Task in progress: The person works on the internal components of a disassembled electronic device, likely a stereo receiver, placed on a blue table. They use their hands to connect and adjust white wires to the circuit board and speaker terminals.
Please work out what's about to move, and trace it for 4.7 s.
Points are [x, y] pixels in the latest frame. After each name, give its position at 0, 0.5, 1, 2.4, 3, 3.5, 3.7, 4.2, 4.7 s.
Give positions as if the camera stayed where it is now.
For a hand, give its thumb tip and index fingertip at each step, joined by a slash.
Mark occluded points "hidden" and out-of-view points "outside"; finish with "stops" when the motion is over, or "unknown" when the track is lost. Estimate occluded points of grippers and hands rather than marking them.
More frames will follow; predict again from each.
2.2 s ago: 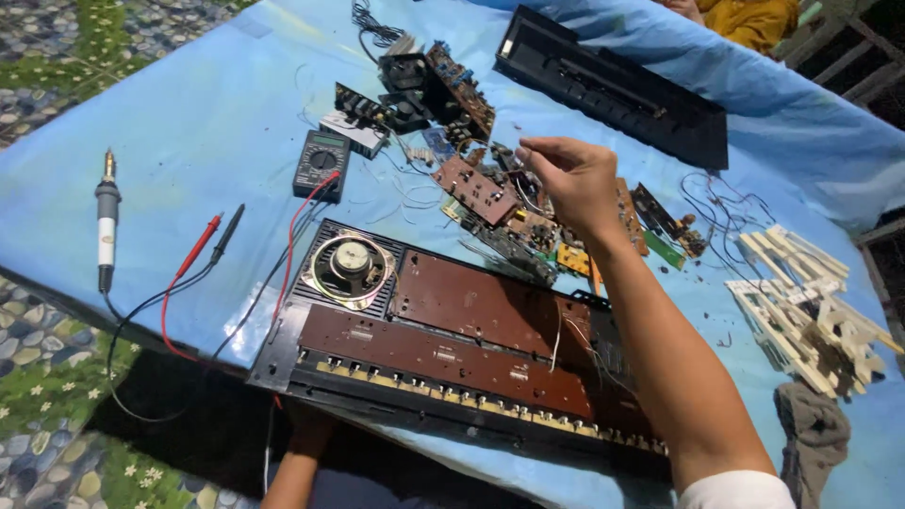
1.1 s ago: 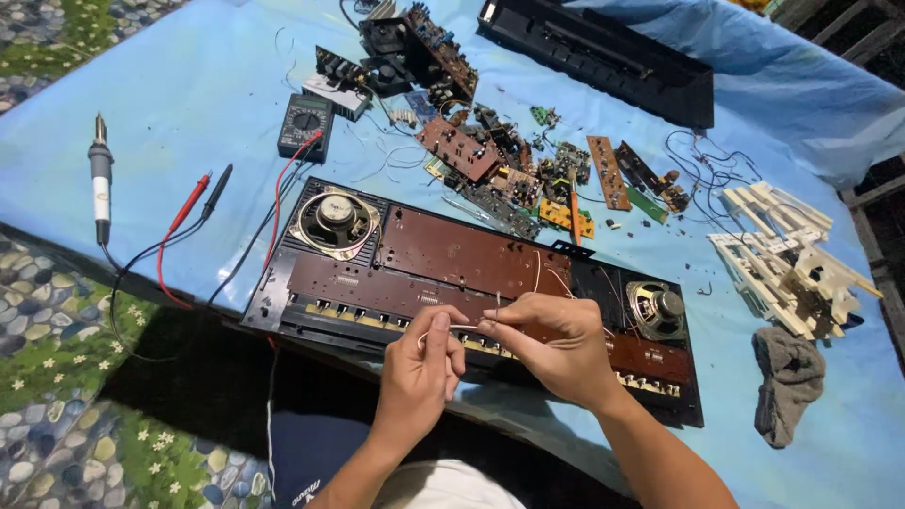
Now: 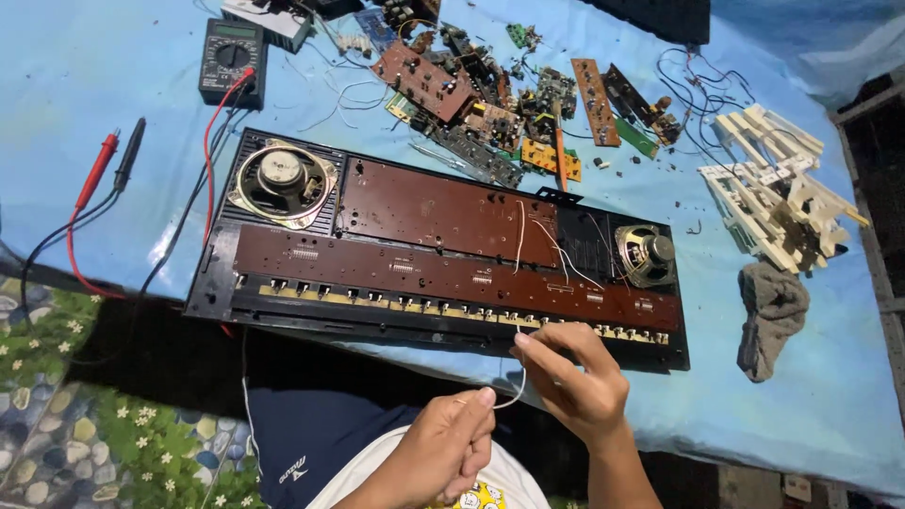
long white wire: [522, 386] [490, 318] [504, 286] [515, 224] [529, 232] [535, 231] [537, 233] [537, 233] [545, 247]
left hand: [484, 395]/[472, 441] [459, 334]/[475, 382] [467, 313]/[467, 289] [498, 313]/[480, 274] stops
right hand: [520, 361]/[518, 341] [525, 305]/[523, 286] [517, 269]/[518, 260] [508, 268]/[512, 263] [504, 269]/[508, 265] [509, 267]/[512, 262] [509, 266]/[513, 262] [507, 268]/[511, 263] [507, 263]/[516, 267]

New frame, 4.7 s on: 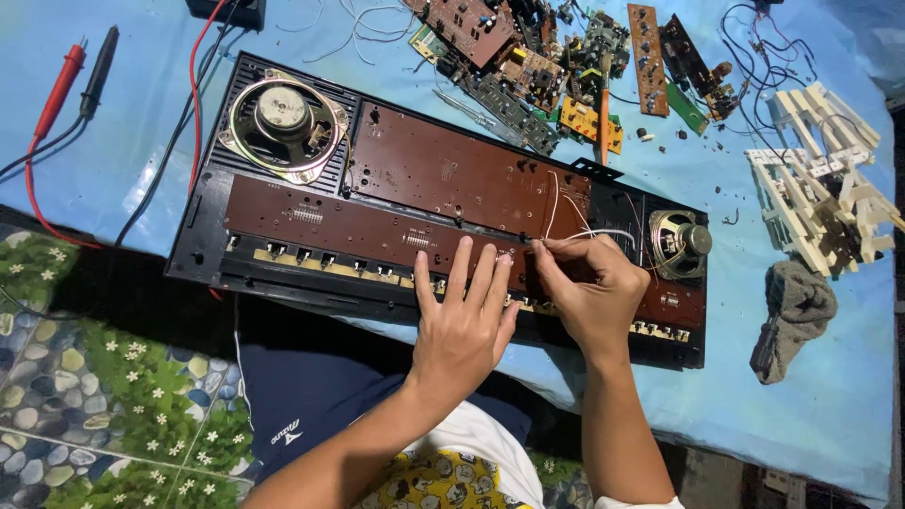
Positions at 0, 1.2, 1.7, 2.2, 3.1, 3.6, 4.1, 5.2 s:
long white wire: [587, 232] [564, 206] [577, 207] [587, 230] [589, 242] [589, 254] [580, 257] [583, 259]
right hand: [539, 244]/[549, 251] [529, 248]/[539, 249] [532, 251]/[543, 250] [532, 244]/[544, 249] [531, 250]/[542, 255] [531, 248]/[542, 258] [524, 252]/[534, 261] [532, 264]/[531, 262]

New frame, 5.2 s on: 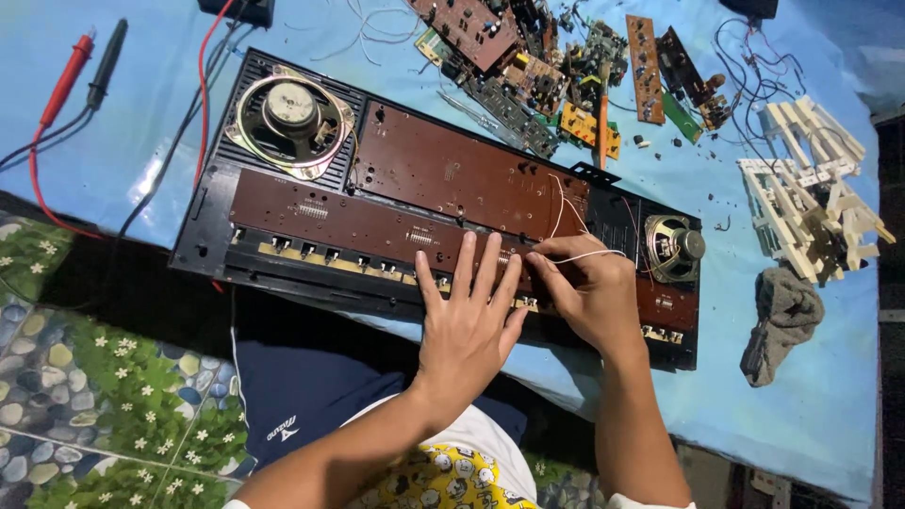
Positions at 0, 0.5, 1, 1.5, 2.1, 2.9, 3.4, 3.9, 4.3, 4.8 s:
long white wire: [585, 254] [586, 246] [587, 261] [578, 259] [581, 262] [597, 260] [587, 244] [585, 226] [569, 197] [531, 201]
left hand: [523, 307]/[516, 258] [492, 306]/[483, 260] [488, 304]/[484, 256] [487, 304]/[484, 254] [485, 303]/[483, 254] [487, 312]/[484, 254] [537, 320]/[527, 250] [535, 318]/[526, 251] [537, 318]/[525, 251] [542, 322]/[532, 255]
right hand: [536, 259]/[536, 256] [535, 254]/[534, 254] [536, 252]/[537, 254] [530, 251]/[531, 253] [532, 251]/[534, 254] [537, 258]/[542, 248] [537, 261]/[539, 244] [578, 240]/[561, 233] [588, 190]/[576, 178] [565, 192]/[564, 179]

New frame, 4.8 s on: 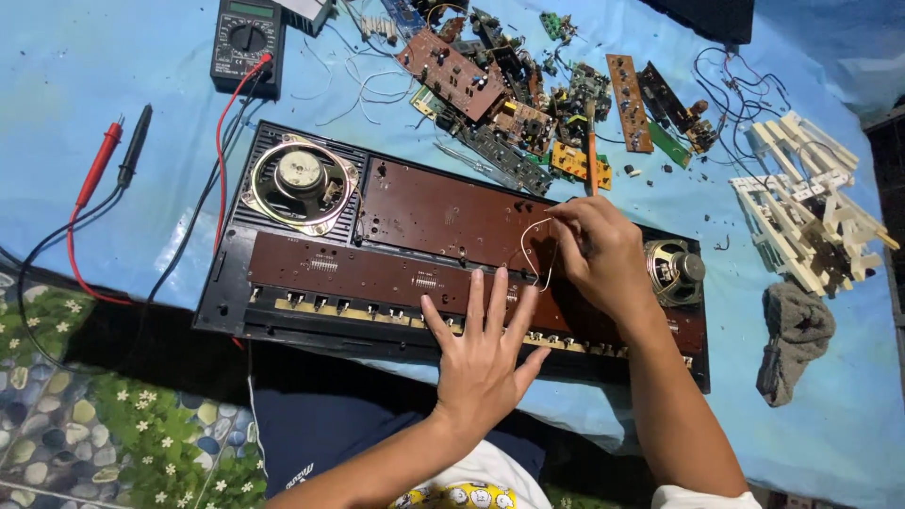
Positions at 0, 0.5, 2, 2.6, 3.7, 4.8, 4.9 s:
long white wire: [526, 235] [523, 236] [537, 270] stops
right hand: [558, 224]/[555, 212] [557, 217]/[561, 216] [545, 224]/[543, 215] [535, 220]/[541, 218] [530, 221]/[535, 216] stops

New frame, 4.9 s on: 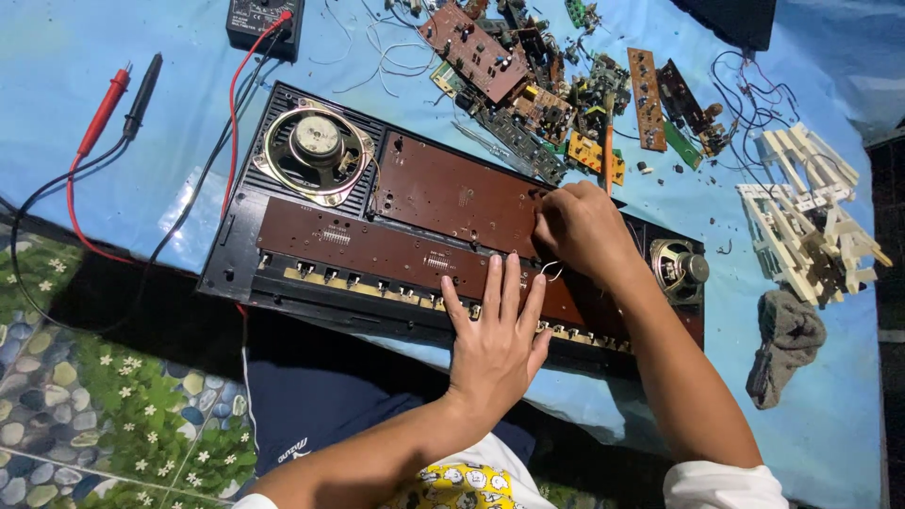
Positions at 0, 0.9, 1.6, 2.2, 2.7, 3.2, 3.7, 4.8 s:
left hand: [548, 333]/[538, 274] [535, 357]/[524, 302] [528, 365]/[525, 306] [496, 382]/[510, 336] [469, 405]/[483, 379] [398, 394]/[395, 408] [361, 356]/[355, 355] [359, 350]/[354, 345]
right hand: [544, 218]/[548, 212] [603, 249]/[593, 235] [583, 252]/[585, 226] [607, 261]/[608, 239] [591, 280]/[589, 259] [571, 183]/[568, 168] [462, 89]/[456, 80] [475, 80]/[467, 70]

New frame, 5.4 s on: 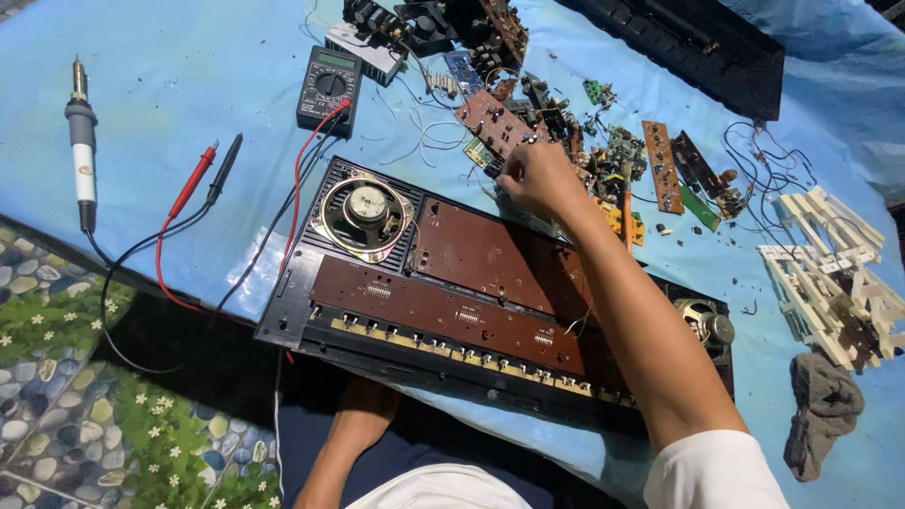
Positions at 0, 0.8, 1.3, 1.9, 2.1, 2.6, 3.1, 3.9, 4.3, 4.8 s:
short white wire piece: hidden hidden hidden [600, 251] [594, 273] [599, 315] [586, 311] [567, 319] [569, 319] [577, 342]
left hand: [392, 402]/[387, 395] [394, 402]/[391, 393] [394, 405]/[392, 393] [426, 457]/[423, 461] [468, 440]/[470, 428] [523, 388]/[531, 373] [542, 384]/[544, 374] [533, 382]/[541, 370] [545, 377]/[545, 364] [526, 374]/[531, 360]
right hand: [504, 180]/[506, 175] [475, 192]/[481, 191] [509, 157]/[506, 162] [600, 259]/[591, 240] [619, 294]/[609, 276] [614, 343]/[606, 315] [586, 336]/[590, 308] [566, 344]/[572, 314] [565, 339]/[572, 315] [596, 342]/[592, 339]

